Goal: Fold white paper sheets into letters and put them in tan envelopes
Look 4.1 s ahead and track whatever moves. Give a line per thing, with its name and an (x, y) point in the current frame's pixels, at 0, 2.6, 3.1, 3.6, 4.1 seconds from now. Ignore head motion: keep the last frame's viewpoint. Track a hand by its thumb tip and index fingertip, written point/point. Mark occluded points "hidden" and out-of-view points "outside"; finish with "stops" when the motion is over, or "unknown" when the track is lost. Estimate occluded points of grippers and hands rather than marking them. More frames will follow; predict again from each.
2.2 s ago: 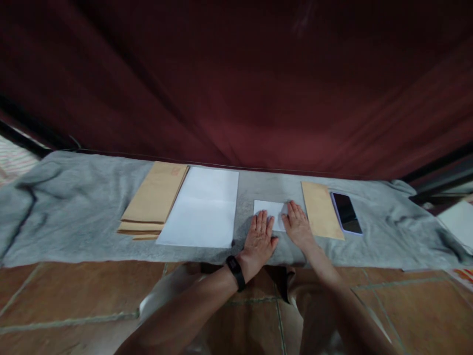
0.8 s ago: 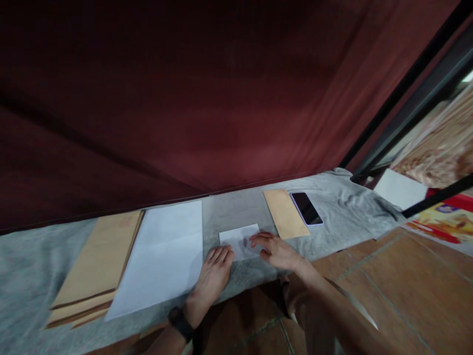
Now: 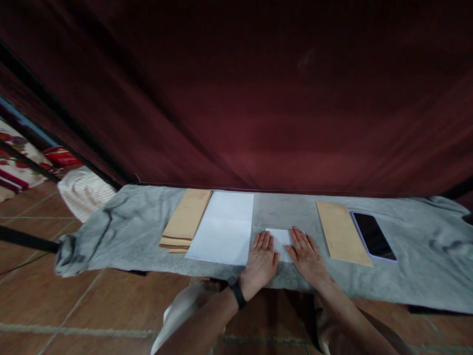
tan envelope: (188, 214) hidden (267, 205) (272, 202) (273, 224)
right hand: (290, 249)/(291, 232) (286, 232)/(279, 227) (288, 222)/(283, 221) (294, 216)/(291, 218) (290, 224)/(290, 223)

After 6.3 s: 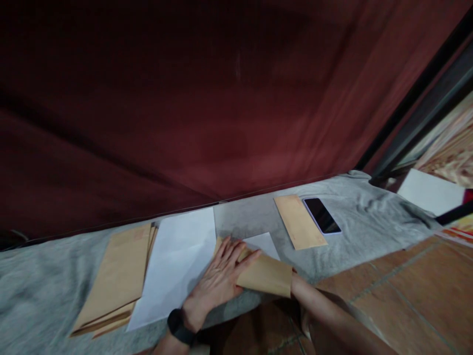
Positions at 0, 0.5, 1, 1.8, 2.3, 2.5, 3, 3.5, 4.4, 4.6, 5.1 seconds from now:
folded white paper: (260, 245) (260, 245) (260, 245) (260, 245) (254, 254) (256, 252) (269, 228) (271, 229) (267, 233) (264, 234) (266, 239)
tan envelope: (255, 270) (259, 267) (232, 251) (216, 238) (212, 246) (209, 250) (210, 247) (211, 243) (213, 239) (216, 239) (228, 241)
left hand: (236, 280)/(258, 254) (235, 275)/(254, 248) (227, 261)/(245, 236) (220, 252)/(209, 220) (211, 260)/(209, 226) (209, 264)/(209, 229) (211, 262)/(210, 227) (215, 254)/(211, 226) (218, 249)/(214, 224) (220, 250)/(218, 225) (232, 253)/(229, 225)

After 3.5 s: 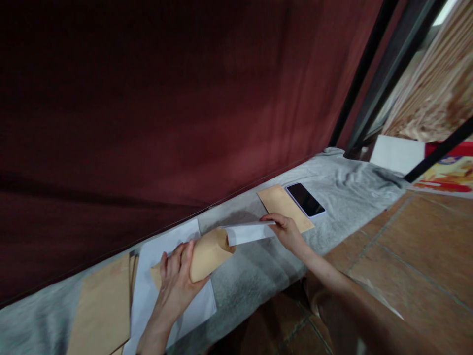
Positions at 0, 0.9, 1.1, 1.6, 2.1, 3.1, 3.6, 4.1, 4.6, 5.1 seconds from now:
folded white paper: (250, 233) (249, 236) (246, 238) (247, 244) (247, 237) (249, 242) hidden hidden hidden hidden
tan envelope: (196, 259) (197, 255) (200, 254) (214, 253) (216, 251) (218, 249) (229, 217) (221, 228) (228, 230) (240, 240)
left hand: (203, 270)/(191, 242) (206, 263)/(194, 240) (208, 263)/(198, 239) (221, 263)/(211, 236) unknown
right hand: (267, 226)/(260, 223) (264, 226)/(261, 231) (260, 229)/(258, 235) (244, 239)/(251, 253) (242, 241)/(246, 253) (243, 243)/(250, 246) (256, 227)/(256, 231) (248, 235)/(248, 238) (250, 240)/(251, 242) (259, 238)/(258, 236)

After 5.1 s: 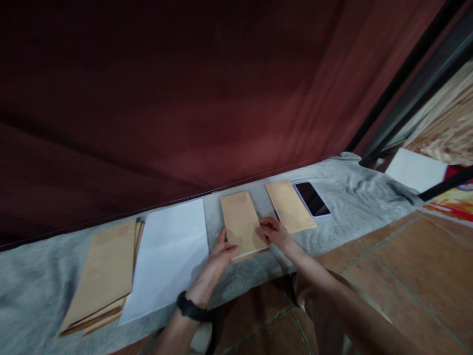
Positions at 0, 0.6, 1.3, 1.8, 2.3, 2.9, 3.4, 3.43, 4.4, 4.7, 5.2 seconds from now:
left hand: (242, 247)/(229, 229) (238, 234)/(237, 218) (252, 211)/(254, 200) (255, 238)/(257, 221) (260, 272)/(265, 252) (251, 224)/(253, 212) (250, 223)/(254, 209) (250, 224)/(254, 210) (262, 262)/(263, 240) (256, 247)/(260, 233) (248, 231)/(249, 215)
right hand: (261, 227)/(260, 225) (244, 245)/(240, 228) (252, 237)/(245, 225) (263, 228)/(254, 224) (259, 232)/(250, 223) (257, 233)/(252, 220) (260, 231)/(254, 218) (259, 231)/(255, 218) (256, 217)/(256, 219) stops

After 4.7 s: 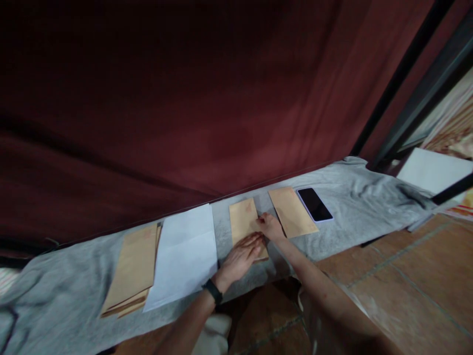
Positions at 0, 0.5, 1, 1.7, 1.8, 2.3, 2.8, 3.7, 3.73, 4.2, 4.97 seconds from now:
tan envelope: (247, 229) (247, 229) (247, 229) (243, 229) (242, 229) (241, 228) (241, 228) (244, 230) (244, 230) (244, 230) (247, 215)
left hand: (259, 249)/(263, 237) (253, 234)/(253, 220) (260, 258)/(262, 241) (250, 266)/(254, 259) (247, 266)/(250, 262) (242, 264)/(247, 259) (240, 259)/(244, 259) (239, 257)/(242, 260) (238, 257)/(242, 259) (233, 258)/(236, 245) (241, 241)/(241, 232)
right hand: (259, 220)/(259, 222) (261, 220)/(259, 221) (260, 228)/(254, 228) (262, 254)/(257, 256) (264, 262)/(258, 260) (263, 258)/(262, 259) (264, 253)/(263, 255) (252, 286)/(244, 262) (252, 285)/(245, 261) (255, 279)/(255, 255) (265, 247)/(257, 242)

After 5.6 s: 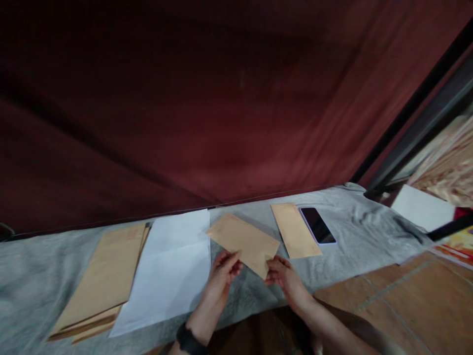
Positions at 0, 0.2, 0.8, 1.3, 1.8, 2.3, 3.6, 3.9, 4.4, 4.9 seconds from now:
tan envelope: (243, 243) (244, 245) (242, 259) (246, 262) stops
left hand: (241, 254)/(239, 253) (223, 247)/(220, 246) (218, 262)/(207, 244) (247, 263)/(239, 245) (243, 267)/(245, 247) (246, 266)/(245, 246) (258, 268)/(253, 247) (256, 264)/(249, 245) (262, 262)/(262, 244) (263, 266)/(262, 246)
right hand: (267, 261)/(268, 265) (275, 258)/(275, 263) (278, 252)/(274, 255) (281, 257)/(279, 252) (240, 265)/(240, 246) (250, 257)/(256, 239) (279, 243)/(274, 241) (279, 250)/(278, 244) (278, 259)/(274, 243) (279, 259)/(275, 244)

